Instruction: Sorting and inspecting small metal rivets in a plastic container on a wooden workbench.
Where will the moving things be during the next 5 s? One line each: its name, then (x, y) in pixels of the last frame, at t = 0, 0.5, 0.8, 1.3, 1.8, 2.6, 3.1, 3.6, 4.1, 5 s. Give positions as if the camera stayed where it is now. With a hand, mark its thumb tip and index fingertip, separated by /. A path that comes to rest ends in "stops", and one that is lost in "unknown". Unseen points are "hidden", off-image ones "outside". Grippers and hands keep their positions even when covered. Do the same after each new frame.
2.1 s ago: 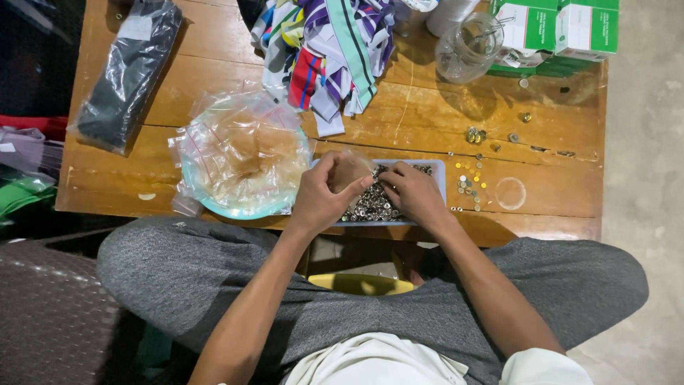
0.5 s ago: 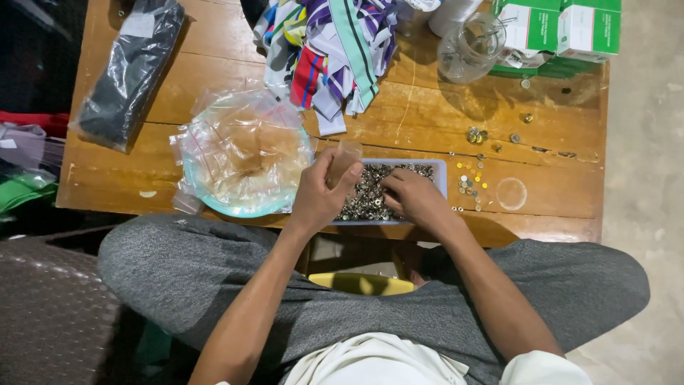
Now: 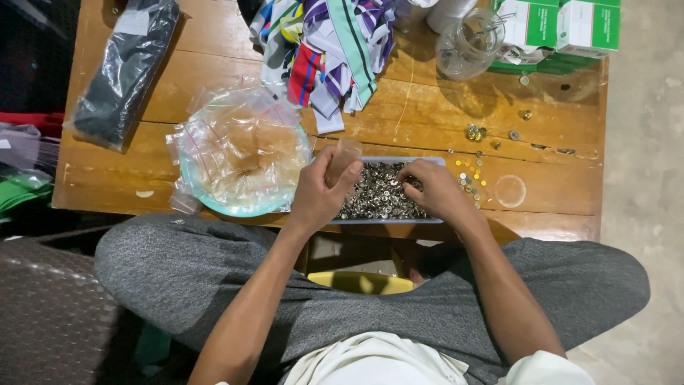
small clear plastic cup: (343, 159) (343, 160) (342, 160) (344, 160) (339, 158) (332, 152) (335, 160) (365, 195) (372, 195) (378, 195)
left hand: (360, 165)/(354, 167) (359, 165)/(354, 168) (359, 165)/(355, 167) (359, 164)/(355, 163) (359, 159)/(353, 160) (352, 155)/(348, 142) (354, 166)/(348, 155) (397, 207)/(381, 194) (386, 206)/(375, 187) (391, 201)/(380, 200)
right hand: (404, 188)/(398, 181) (407, 184)/(396, 174) (398, 186)/(393, 169) (407, 169)/(400, 167) (401, 184)/(395, 176) (350, 167)/(354, 167) (378, 183)/(378, 186) (370, 190)/(377, 179) (390, 181)/(389, 174) (380, 201)/(386, 180)

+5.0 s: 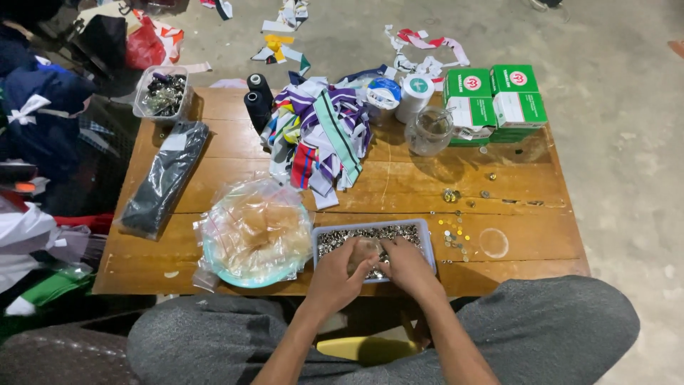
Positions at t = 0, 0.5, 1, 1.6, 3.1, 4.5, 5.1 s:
left hand: (376, 257)/(369, 258) (376, 254)/(365, 243) (380, 257)/(366, 245) (383, 255)/(372, 240) (373, 253)/(363, 246) stops
right hand: (374, 262)/(378, 243) (383, 255)/(376, 250) (393, 251)/(383, 244) (391, 252)/(385, 243) (399, 245)/(393, 231) (395, 246)/(399, 245) (391, 249)/(388, 240)

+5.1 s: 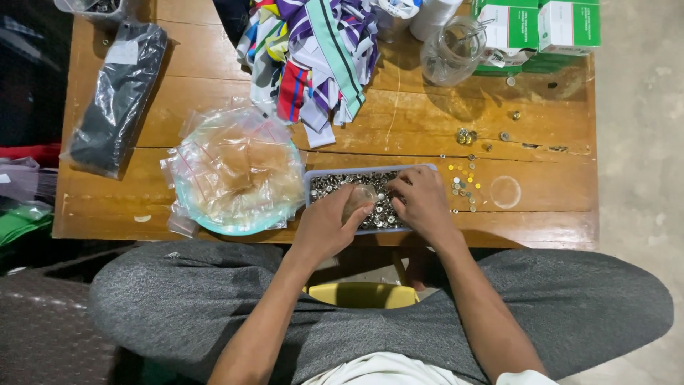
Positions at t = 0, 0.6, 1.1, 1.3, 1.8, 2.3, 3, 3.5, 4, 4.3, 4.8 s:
left hand: (371, 208)/(360, 195) (369, 210)/(362, 195) (376, 214)/(370, 192) (377, 214)/(372, 196) (365, 195)/(365, 188) (367, 194)/(360, 187) (379, 200)/(373, 190) (379, 199)/(372, 191) (373, 199)/(364, 193) (370, 203)/(362, 191) (376, 206)/(362, 190)
right hand: (393, 197)/(390, 187) (396, 197)/(400, 195) (394, 192)/(391, 187) (386, 192)/(379, 188) (403, 182)/(399, 175) (399, 200)/(389, 188) (398, 201)/(385, 197) (405, 189)/(393, 174) (398, 181)/(386, 177) (393, 191)/(390, 182) (392, 192)/(391, 183)

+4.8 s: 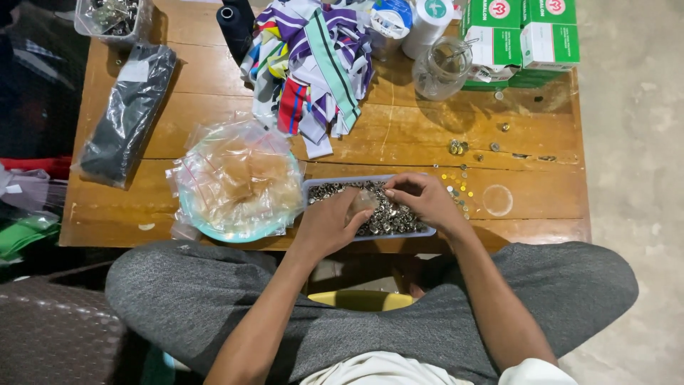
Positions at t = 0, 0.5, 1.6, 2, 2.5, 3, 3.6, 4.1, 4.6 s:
small clear plastic cup: (362, 203) (359, 201) (352, 199) (350, 197) stops
left hand: (371, 211)/(358, 197) (364, 209)/(358, 198) (359, 208)/(351, 192) (357, 207)/(347, 186) (356, 207)/(348, 193) (356, 207)/(347, 192) stops
right hand: (387, 198)/(385, 189) (411, 188)/(394, 184) (394, 192)/(383, 184) (385, 198)/(382, 186) (384, 199)/(381, 186) (389, 189)/(385, 180) (367, 187)/(373, 186) (374, 186)/(380, 187) (385, 187)/(391, 185)

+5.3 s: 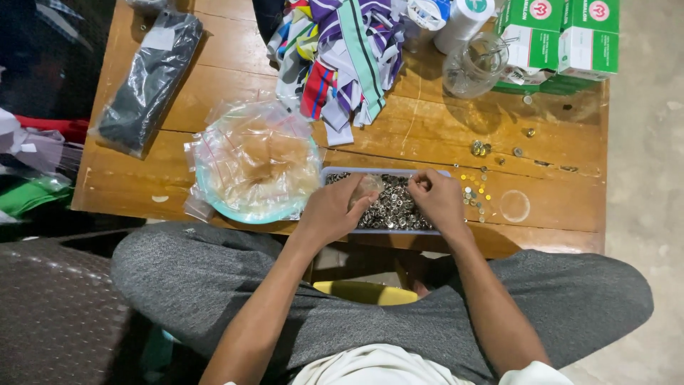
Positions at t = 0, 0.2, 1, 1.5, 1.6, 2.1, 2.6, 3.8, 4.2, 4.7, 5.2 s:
small clear plastic cup: (367, 189) (367, 189) (370, 188) (375, 190) (374, 190) (382, 195) (387, 204) (385, 202) (382, 200) stops
left hand: (373, 199)/(365, 173) (374, 198)/(366, 173) (378, 199)/(368, 183) (381, 199)/(375, 170) (380, 200)/(375, 174) (387, 204)/(382, 186) (392, 214)/(388, 192) (397, 216)/(386, 198) (394, 214)/(380, 196) (391, 210)/(379, 195) (387, 207)/(378, 192)
right hand: (409, 185)/(413, 184) (415, 201)/(419, 196) (428, 178)/(423, 176) (406, 193)/(405, 185) (410, 190)/(409, 183) (409, 205)/(414, 194) (413, 195)/(411, 187) (385, 209)/(394, 179) (390, 202)/(391, 183) (388, 200)/(383, 183) (406, 204)/(392, 194)

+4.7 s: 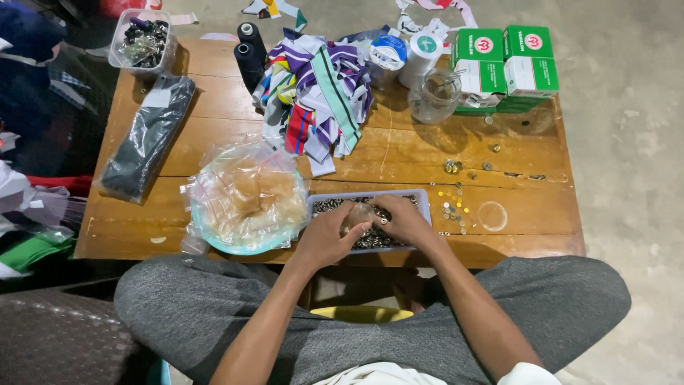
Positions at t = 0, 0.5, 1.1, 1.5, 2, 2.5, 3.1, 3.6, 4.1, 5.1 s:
right hand: (372, 220)/(366, 205) (389, 223)/(375, 215) (393, 222)/(389, 218) (390, 214)/(386, 206) (389, 218)/(381, 206) (394, 215)/(385, 205) (384, 204)/(381, 203) (371, 218)/(367, 207) (392, 204)/(382, 199) (386, 225)/(386, 221)

